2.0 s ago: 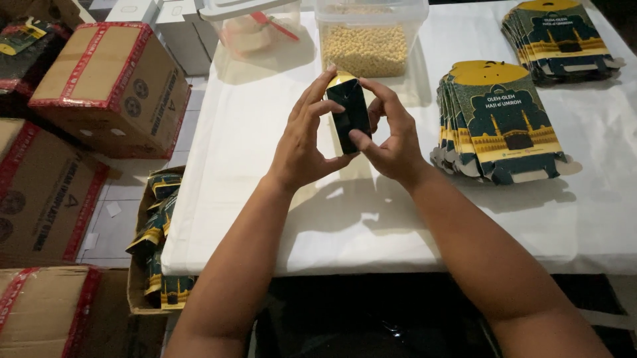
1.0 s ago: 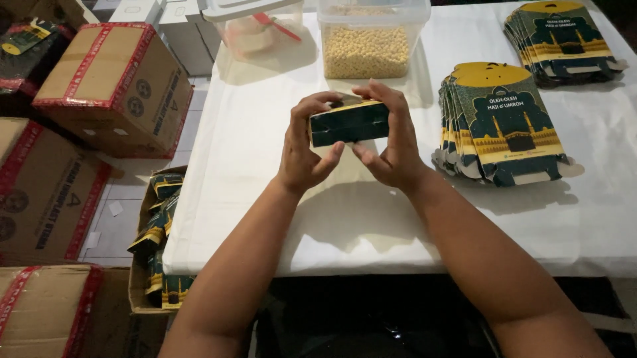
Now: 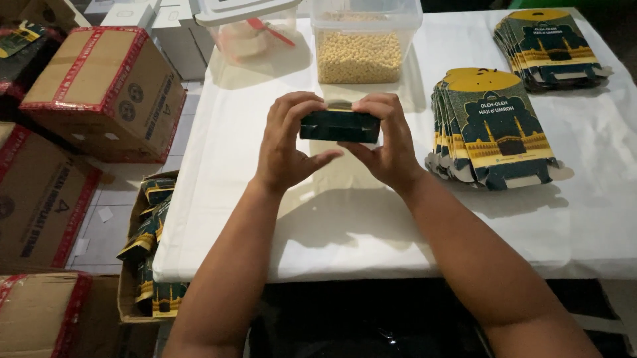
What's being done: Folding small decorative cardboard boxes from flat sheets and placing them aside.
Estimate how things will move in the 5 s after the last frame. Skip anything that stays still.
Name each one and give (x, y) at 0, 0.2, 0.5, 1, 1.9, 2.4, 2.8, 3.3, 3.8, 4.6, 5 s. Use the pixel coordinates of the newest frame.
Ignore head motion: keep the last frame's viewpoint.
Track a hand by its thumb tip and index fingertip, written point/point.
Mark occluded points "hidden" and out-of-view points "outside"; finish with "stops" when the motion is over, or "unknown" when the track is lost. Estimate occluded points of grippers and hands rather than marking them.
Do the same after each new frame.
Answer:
green and yellow decorative cardboard box: (339, 124) (341, 124) (347, 101) (348, 86) (326, 117) (346, 136) (340, 128) (329, 125) (333, 131) (331, 128) (327, 134)
left hand: (347, 152)/(324, 106) (335, 140)/(329, 105) (324, 122)/(307, 94) (315, 112)/(268, 78) (342, 141)/(299, 83) (347, 156)/(348, 102) (345, 150)/(327, 94) (338, 151)/(297, 77) (307, 128)/(303, 92) (307, 124)/(298, 106) (320, 124)/(299, 131)
right hand: (338, 141)/(358, 108) (336, 140)/(368, 90) (362, 110)/(421, 66) (377, 101)/(406, 75) (375, 108)/(364, 93) (363, 128)/(383, 95) (375, 139)/(364, 108) (357, 121)/(356, 110) (331, 144)/(333, 126) (345, 135)/(367, 103) (337, 137)/(353, 120)

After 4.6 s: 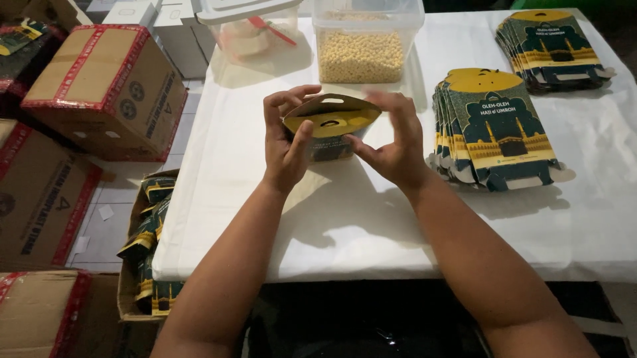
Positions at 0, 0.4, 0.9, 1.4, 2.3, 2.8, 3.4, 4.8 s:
green and yellow decorative cardboard box: (331, 127) (328, 133) (329, 135) (331, 130) (104, 162) hidden hidden hidden
green and yellow decorative cardboard box: (503, 127) (503, 127) (503, 127) (503, 127) (503, 127) (503, 127) (503, 127) (328, 116)
left hand: (308, 123)/(299, 105) (321, 123)/(300, 130) (291, 110)/(303, 133) (304, 113)/(319, 97) (70, 176)/(74, 179) (109, 166)/(107, 160) (354, 140)/(341, 120) (281, 90)/(318, 105)
right hand: (346, 135)/(369, 102) (338, 137)/(354, 120) (353, 131)/(343, 117) (370, 120)/(351, 123) (335, 157)/(336, 146) (336, 159)/(335, 148) (382, 116)/(388, 106) (345, 115)/(348, 118)

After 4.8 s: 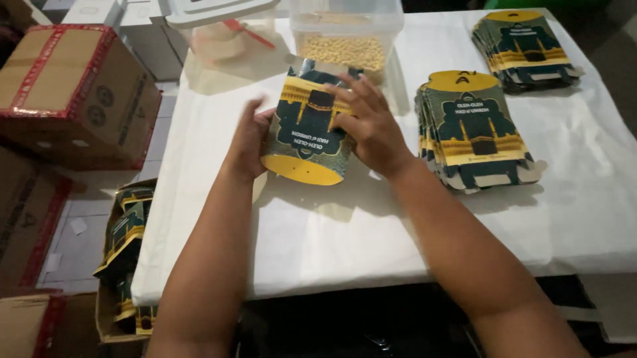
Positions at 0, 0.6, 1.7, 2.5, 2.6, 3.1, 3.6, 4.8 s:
green and yellow decorative cardboard box: (314, 123) (322, 93) (328, 111) (316, 112) (318, 112) (318, 110) (315, 109) (327, 107)
left hand: (263, 96)/(302, 109) (318, 119)/(298, 85) (319, 128)/(310, 96) (309, 109)/(315, 88) (314, 112)/(327, 95) (326, 143)/(331, 101) (316, 132)/(302, 79) (333, 137)/(326, 120)
right hand: (330, 120)/(334, 123) (343, 111)/(357, 76) (347, 114)/(347, 88) (357, 126)/(366, 101) (354, 130)/(363, 104) (333, 141)/(336, 111) (326, 144)/(334, 115) (332, 136)/(336, 129)

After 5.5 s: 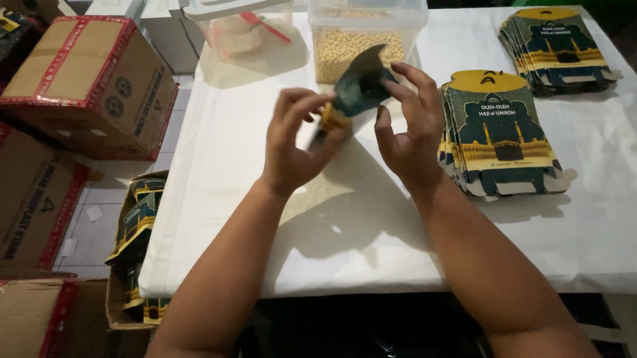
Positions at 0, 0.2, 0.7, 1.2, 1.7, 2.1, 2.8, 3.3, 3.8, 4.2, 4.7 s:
green and yellow decorative cardboard box: (350, 99) (360, 113) (357, 110) (342, 105) (337, 100) (359, 109) (367, 111) (364, 111) (338, 109) (338, 119) (329, 113)
left hand: (345, 129)/(330, 91) (358, 152)/(349, 120) (352, 151)/(344, 126) (350, 147)/(343, 128) (334, 121)/(313, 92) (338, 127)/(330, 107) (351, 136)/(336, 124) (347, 135)/(339, 125) (331, 124)/(337, 118) (333, 133)/(349, 121) (333, 121)/(335, 120)
right hand: (385, 103)/(382, 88) (381, 111)/(369, 94) (359, 142)/(357, 119) (358, 133)/(352, 122) (356, 146)/(357, 106) (377, 118)/(378, 105) (355, 116)/(364, 110) (359, 119)/(370, 129) (366, 122)/(355, 99) (351, 123)/(355, 114) (343, 132)/(352, 101)

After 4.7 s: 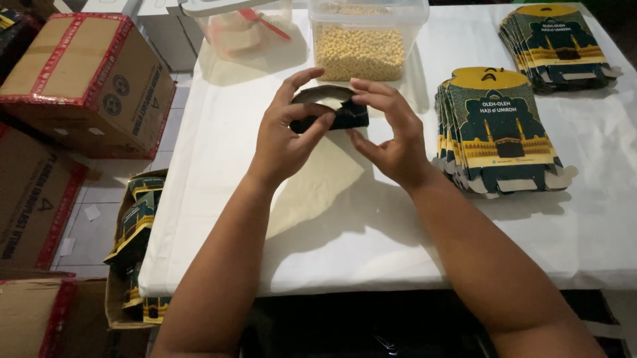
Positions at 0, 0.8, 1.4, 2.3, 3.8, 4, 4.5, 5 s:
green and yellow decorative cardboard box: (329, 109) (340, 97) (340, 105) (352, 113) (346, 107) (352, 107) (347, 107) (341, 117)
left hand: (333, 118)/(335, 116) (320, 106)/(307, 89) (344, 162)/(312, 79) (356, 149)/(336, 120) (321, 121)/(306, 105) (327, 122)/(316, 118) (328, 126)/(310, 120) (336, 139)/(333, 107)
right hand: (343, 128)/(353, 97) (362, 115)/(371, 93) (356, 168)/(360, 113) (360, 120)/(367, 90) (355, 129)/(384, 86) (356, 126)/(383, 97) (357, 121)/(378, 94) (358, 126)/(364, 97)

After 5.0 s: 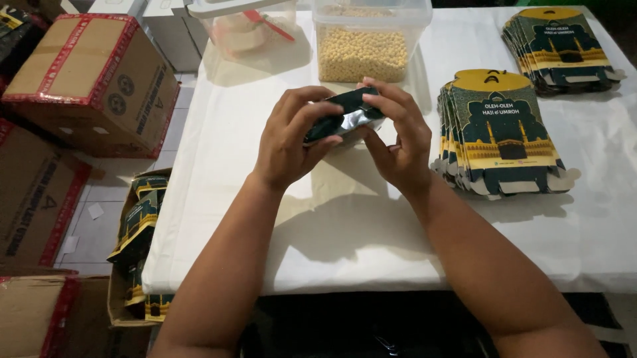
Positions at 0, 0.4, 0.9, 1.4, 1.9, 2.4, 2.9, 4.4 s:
green and yellow decorative cardboard box: (344, 117) (333, 79) (346, 106) (343, 110) (339, 129) (338, 132) (339, 138) (252, 122)
left hand: (339, 138)/(337, 107) (291, 85)/(257, 52) (342, 119)/(295, 54) (351, 125)/(312, 76) (334, 122)/(330, 99) (334, 123)/(319, 107) (344, 129)/(326, 117) (244, 161)/(228, 126)
right hand: (361, 126)/(367, 97) (378, 100)/(444, 53) (372, 104)/(396, 69) (362, 118)/(371, 99) (362, 121)/(364, 95) (365, 122)/(375, 110) (365, 129)/(379, 120) (325, 159)/(317, 151)

